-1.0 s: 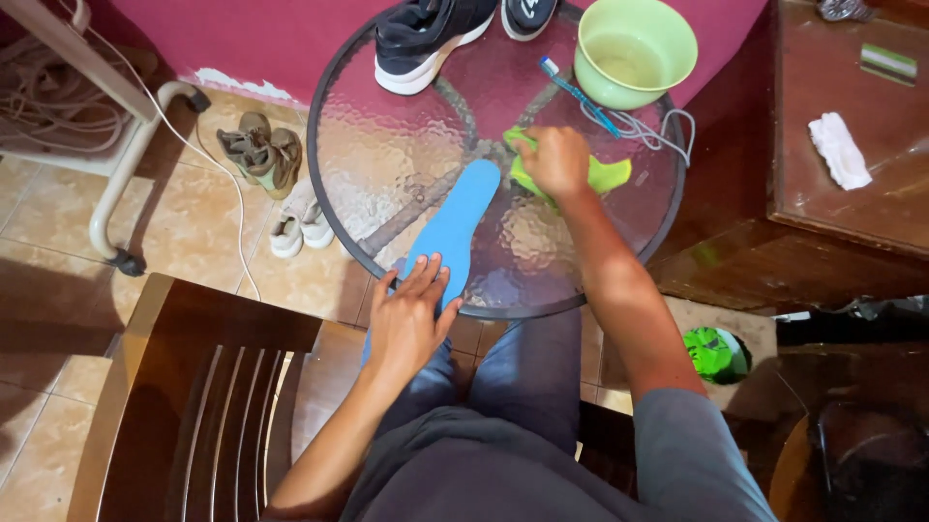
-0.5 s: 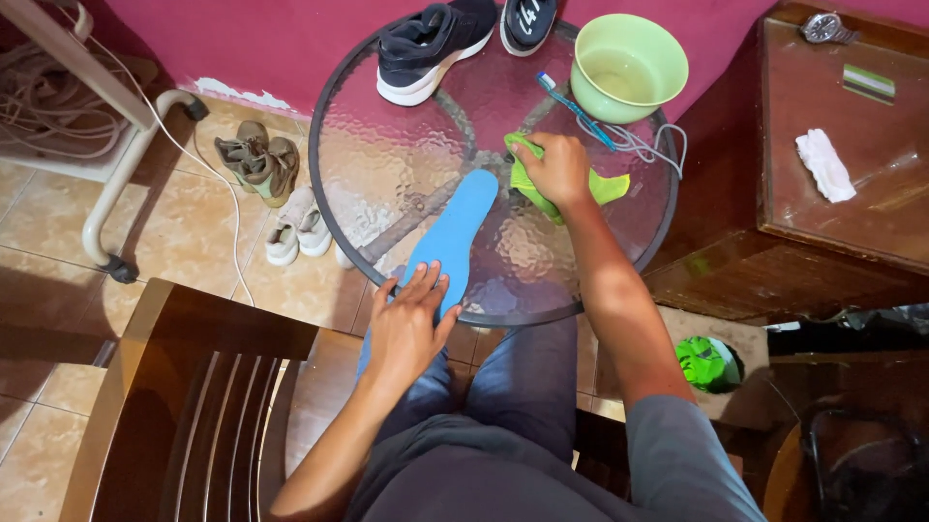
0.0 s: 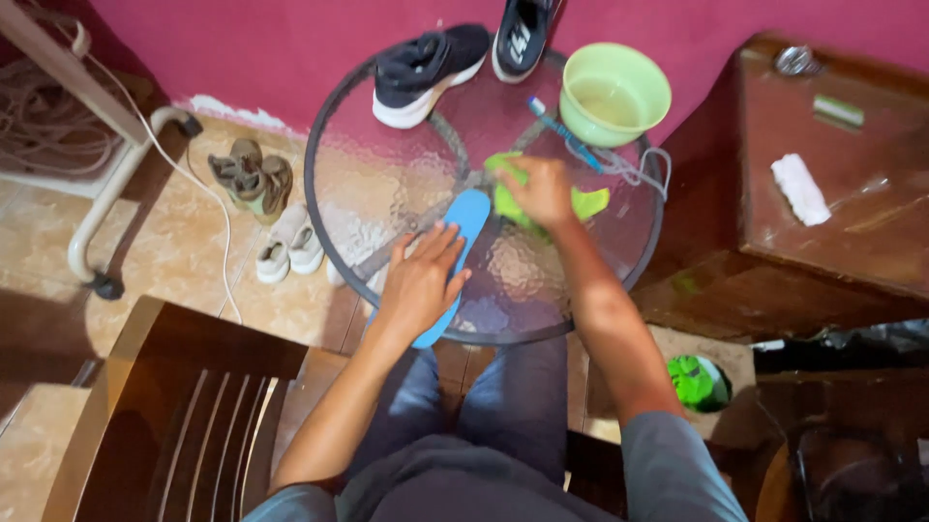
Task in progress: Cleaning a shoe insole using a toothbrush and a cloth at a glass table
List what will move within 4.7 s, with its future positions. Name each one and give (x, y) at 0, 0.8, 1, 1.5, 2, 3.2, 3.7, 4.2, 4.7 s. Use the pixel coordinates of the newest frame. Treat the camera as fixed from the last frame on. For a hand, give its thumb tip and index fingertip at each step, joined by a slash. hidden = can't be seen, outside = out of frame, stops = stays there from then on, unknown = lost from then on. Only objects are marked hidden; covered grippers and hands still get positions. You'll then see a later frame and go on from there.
blue shoe insole: (447, 267) (439, 267) (445, 260) (445, 263) (445, 264) (428, 195) (330, 209) (305, 221) (457, 244)
lime green cloth: (540, 196) (500, 203) (532, 193) (540, 192) (553, 192) (564, 181) (540, 184) (508, 261) (597, 249)
left hand: (468, 273)/(463, 242) (466, 265)/(459, 239) (465, 267)/(458, 241) (466, 271)/(458, 244) (465, 270)/(457, 245) (387, 149)/(366, 140) (322, 232)/(274, 224) (297, 259)/(248, 249) (430, 289)/(423, 267)
right hand: (501, 170)/(503, 161) (450, 205)/(449, 198) (486, 169)/(489, 165) (496, 176)/(497, 168) (509, 166)/(513, 156) (547, 133)/(553, 127) (490, 169)/(492, 157) (472, 297)/(472, 275) (586, 221)/(589, 210)

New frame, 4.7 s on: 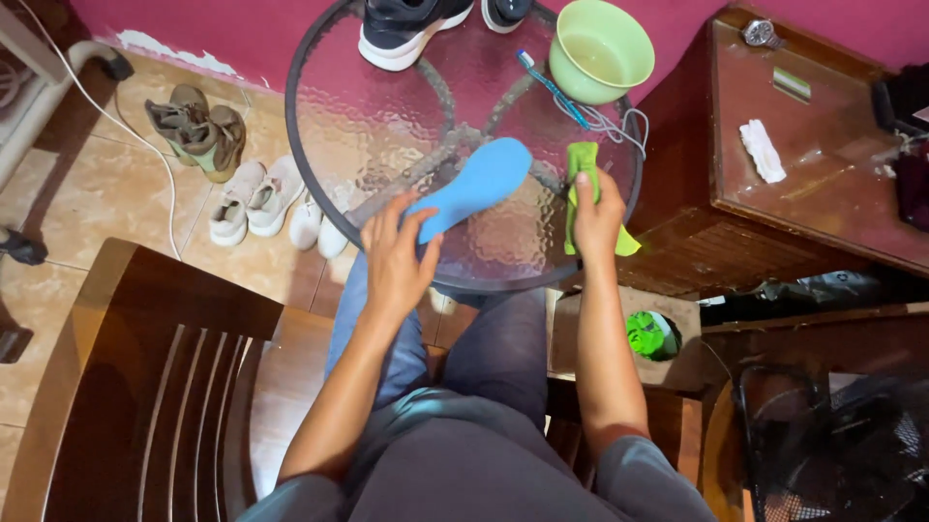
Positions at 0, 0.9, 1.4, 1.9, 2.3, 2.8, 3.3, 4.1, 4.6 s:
blue shoe insole: (467, 190) (465, 177) (459, 197) (467, 196) (470, 184) (456, 200) (451, 199) (452, 200) (451, 209)
lime green cloth: (591, 203) (468, 196) (488, 162) (537, 141) (544, 131) (495, 140) (522, 140) (490, 155) (489, 154)
left hand: (438, 236)/(433, 212) (464, 276)/(446, 242) (464, 280)/(448, 244) (464, 288)/(447, 255) (469, 226)/(461, 195) (473, 246)/(452, 207) (464, 240)/(450, 208) stops
right hand: (582, 175)/(584, 165) (434, 224)/(424, 206) (455, 178)/(457, 163) (503, 107)/(510, 98) (533, 96)/(533, 86) (457, 155)/(461, 139) (464, 116)/(487, 112) (440, 162)/(438, 167) (450, 172)/(441, 170)

